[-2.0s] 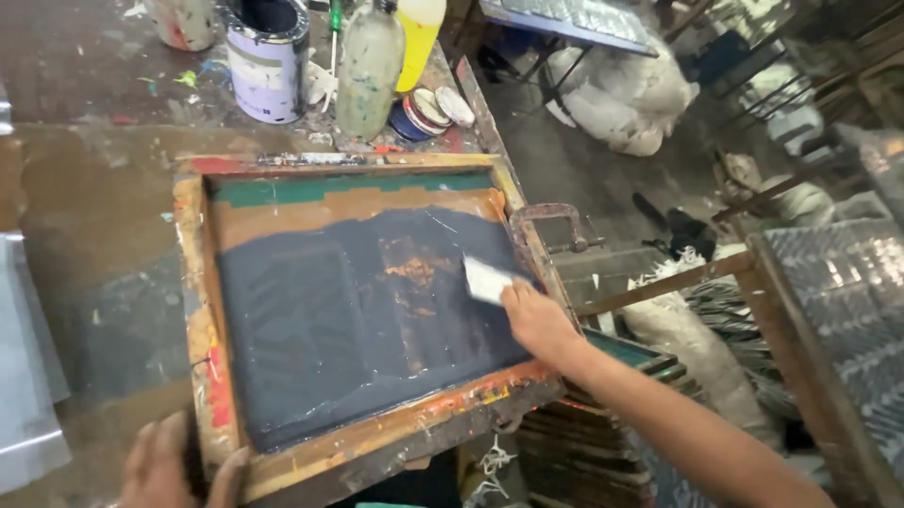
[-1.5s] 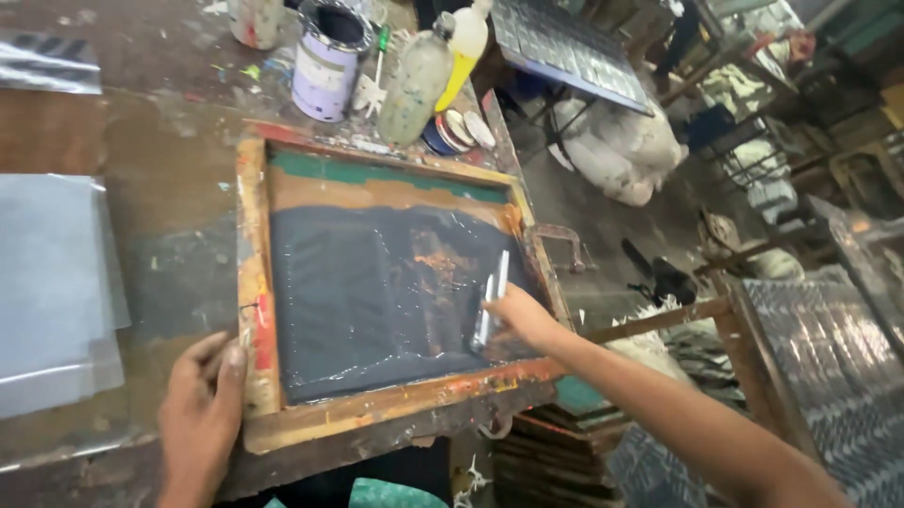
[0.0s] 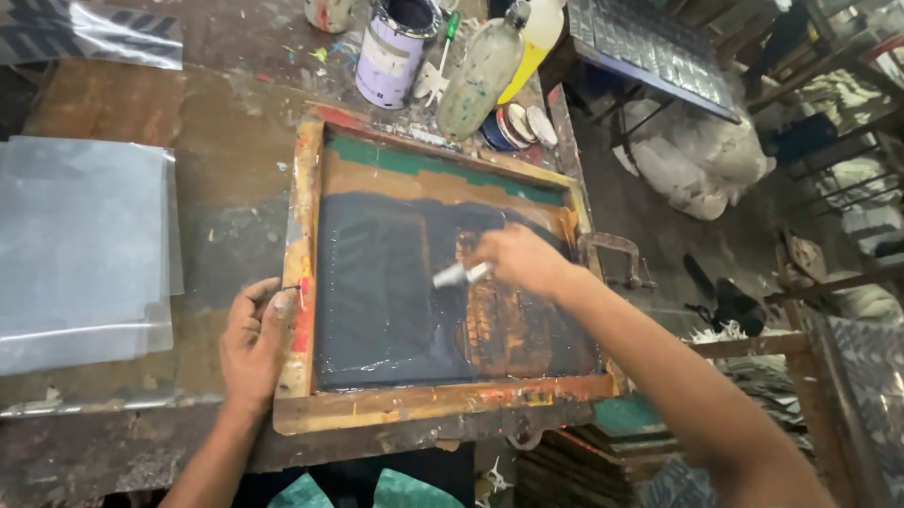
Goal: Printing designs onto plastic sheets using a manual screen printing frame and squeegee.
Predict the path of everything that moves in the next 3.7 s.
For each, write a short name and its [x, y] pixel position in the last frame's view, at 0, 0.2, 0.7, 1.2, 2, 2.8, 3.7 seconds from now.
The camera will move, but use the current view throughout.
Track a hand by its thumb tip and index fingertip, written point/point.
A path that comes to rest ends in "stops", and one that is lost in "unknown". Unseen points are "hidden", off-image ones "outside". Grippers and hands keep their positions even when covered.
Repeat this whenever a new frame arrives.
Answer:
white-handled squeegee: [463, 274] [500, 339] [441, 229] [365, 274] [552, 326] [511, 271] [450, 237]
left hand: [282, 299]/[277, 284] [282, 297]/[276, 282] [290, 301]/[285, 287] [293, 302]/[286, 287] [292, 299]/[288, 281] [304, 292]/[296, 278] [286, 299]/[281, 285]
right hand: [497, 272]/[467, 262] [534, 339]/[504, 328] [438, 246]/[450, 240] [411, 283]/[375, 262] [566, 338]/[533, 334] [508, 282]/[508, 286] [480, 256]/[462, 240]

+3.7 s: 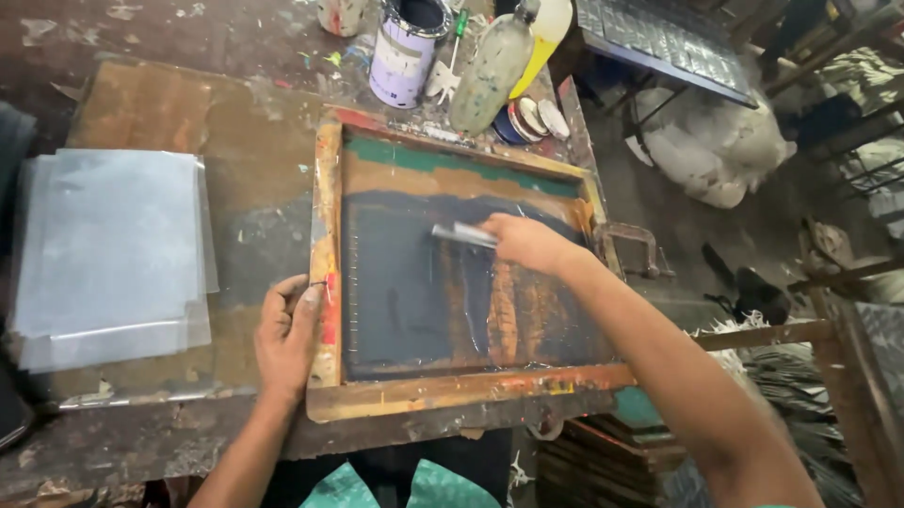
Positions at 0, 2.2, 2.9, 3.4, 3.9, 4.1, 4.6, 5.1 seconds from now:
wooden screen printing frame: [463, 268] hidden hidden hidden [631, 236] stops
white-handled squeegee: [466, 236] hidden hidden hidden [718, 279] [720, 282] [718, 282] [723, 293]
clear plastic sheet: hidden [384, 239] [390, 274] [393, 212] [377, 259] [382, 212] [395, 275] [387, 279]
left hand: [312, 295]/[307, 283] [355, 260]/[348, 244] [451, 385]/[435, 319] [455, 308]/[434, 251] [458, 357]/[442, 295] [439, 290]/[420, 241] [442, 399]/[440, 326] [493, 401]/[489, 334]

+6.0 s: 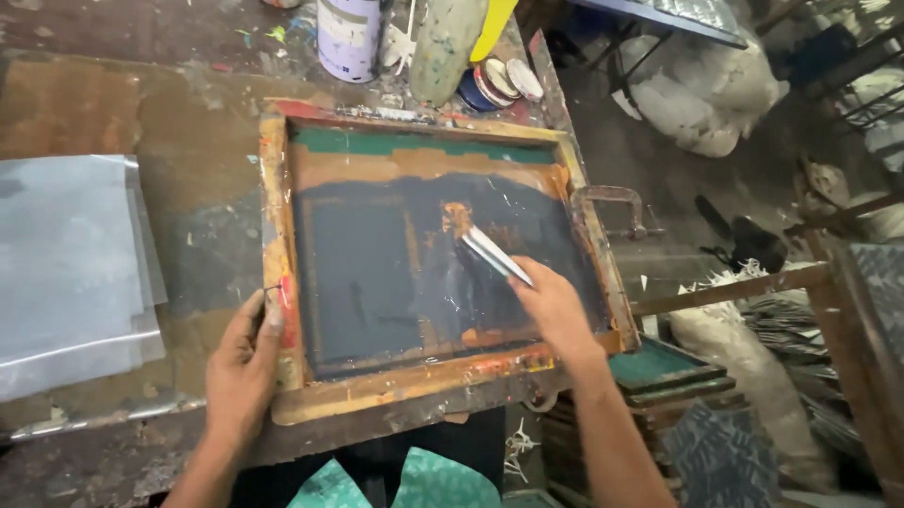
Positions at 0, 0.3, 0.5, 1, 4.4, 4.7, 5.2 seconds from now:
wooden screen printing frame: [441, 254] [440, 247] [440, 247] [440, 247] [611, 216] [498, 229] [442, 275]
white-handled squeegee: [496, 257] [477, 329] [382, 294] [371, 301] [712, 285] [564, 301] [479, 344]
clear plastic sheet: hidden hidden hidden hidden [368, 287] outside outside
left hand: [275, 317]/[263, 292] [302, 329]/[262, 296] [309, 293]/[293, 262] [358, 344]/[347, 306] [434, 406]/[419, 331] [344, 370]/[329, 287] [285, 352]/[252, 326]
right hand: [513, 278]/[509, 263] [507, 342]/[500, 314] [429, 310]/[403, 286] [416, 320]/[386, 293] [656, 473]/[667, 451] [592, 349]/[602, 329] [504, 363]/[492, 337]

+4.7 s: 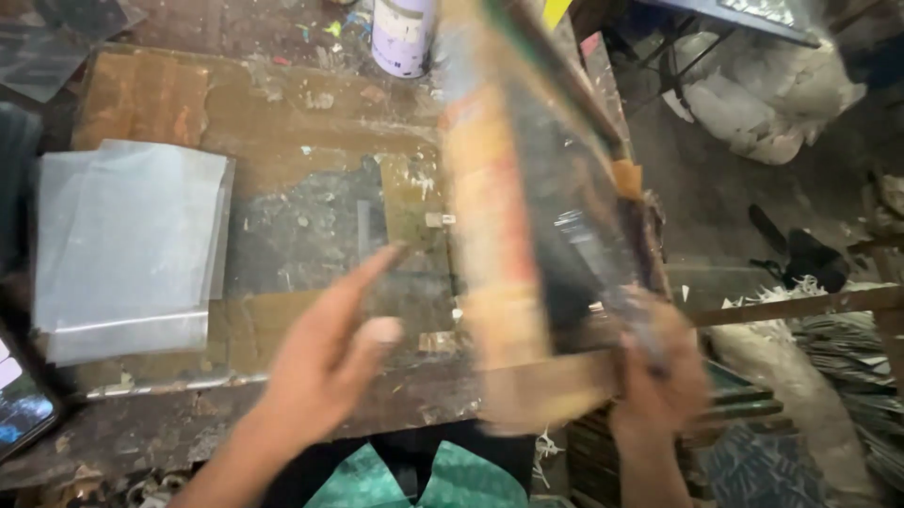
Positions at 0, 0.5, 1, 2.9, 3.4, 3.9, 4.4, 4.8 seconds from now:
wooden screen printing frame: [544, 212] [484, 254] [493, 245] [652, 144] [619, 211] [624, 224] [605, 224] [477, 248]
white-handled squeegee: [607, 282] [514, 326] [405, 230] hidden [748, 269] [746, 273] [726, 269] [549, 291]
clear plastic sheet: hidden hidden hidden [230, 218] [376, 202] [407, 263] [403, 269] hidden
left hand: [394, 323]/[386, 246] [332, 313]/[303, 288] [389, 256]/[386, 228] [238, 307]/[229, 268] [456, 282]/[428, 227] [477, 397]/[466, 325] [462, 395]/[449, 330] [321, 302]/[322, 278]
right hand: [633, 331]/[645, 312] [537, 346]/[527, 320] [434, 255]/[416, 229] [646, 343]/[663, 331] [728, 334]/[744, 318] [727, 326]/[743, 310] [709, 322]/[730, 303] [573, 310]/[572, 288]

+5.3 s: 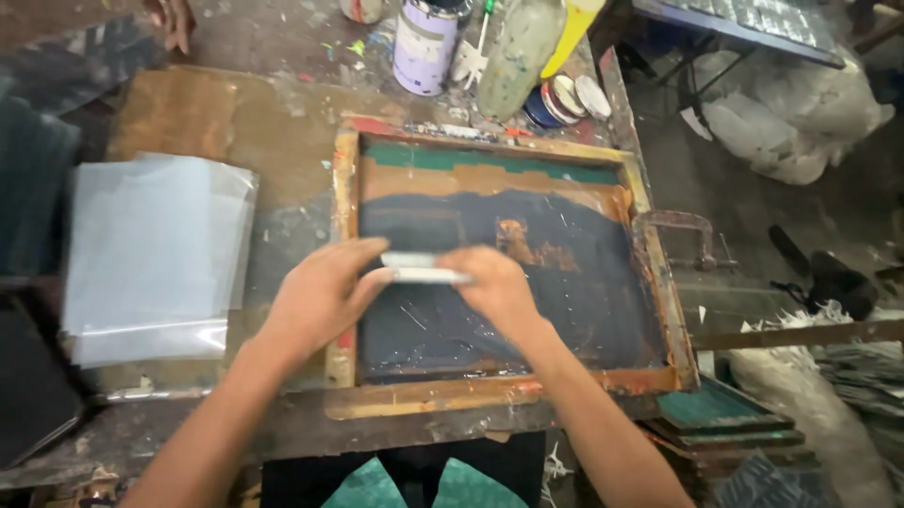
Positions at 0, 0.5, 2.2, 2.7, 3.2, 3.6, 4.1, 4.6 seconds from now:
wooden screen printing frame: [501, 268] [501, 268] hidden hidden [671, 224] [601, 238] [494, 272] [504, 279]
white-handled squeegee: [424, 270] [425, 377] hidden hidden [795, 303] [697, 297] [515, 355] [415, 255]
clear plastic sheet: hidden hidden [309, 97] [92, 49] stops
clear plastic sheet: hidden hidden hidden [239, 226] [415, 233] [417, 268] hidden hidden
left hand: [387, 276]/[381, 244] [412, 422]/[399, 384] [258, 213]/[238, 195] [282, 316]/[285, 264] [484, 331]/[459, 269] [458, 360]/[446, 304] [350, 339]/[317, 308] [405, 284]/[400, 259]
right hand: [459, 289]/[443, 263] [464, 407]/[438, 371] unknown

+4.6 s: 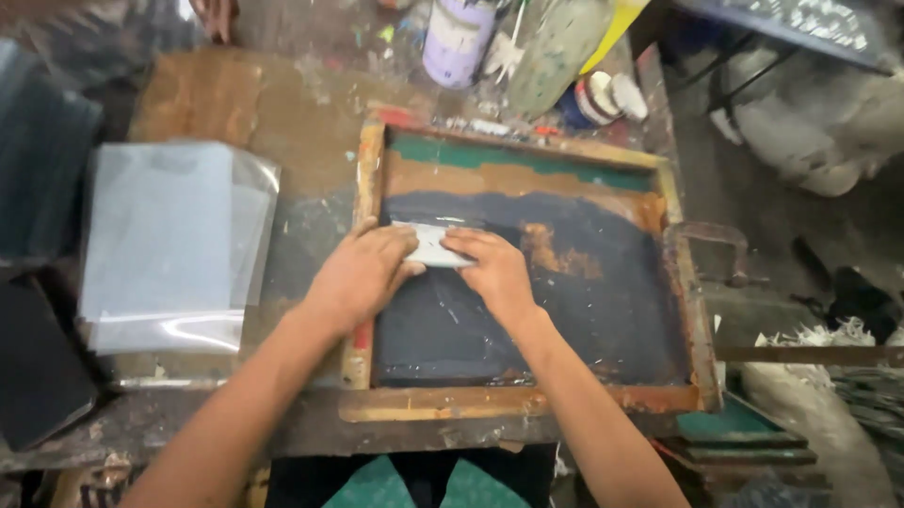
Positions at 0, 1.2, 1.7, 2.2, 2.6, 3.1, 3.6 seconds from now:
wooden screen printing frame: [523, 275] [544, 187] [605, 214] [644, 231] [666, 241] [618, 236] [496, 256]
white-handled squeegee: [431, 244] hidden hidden hidden [798, 339] [723, 303] [509, 349]
clear plastic sheet: hidden hidden [268, 125] [69, 9] stops
clear plastic sheet: hidden hidden hidden [291, 232] [416, 208] [412, 262] hidden
left hand: [419, 275]/[415, 248] [515, 350]/[488, 307] [230, 202]/[219, 207] [298, 324]/[305, 272] [473, 301]/[452, 240] [455, 381]/[448, 316] [334, 311]/[310, 283]

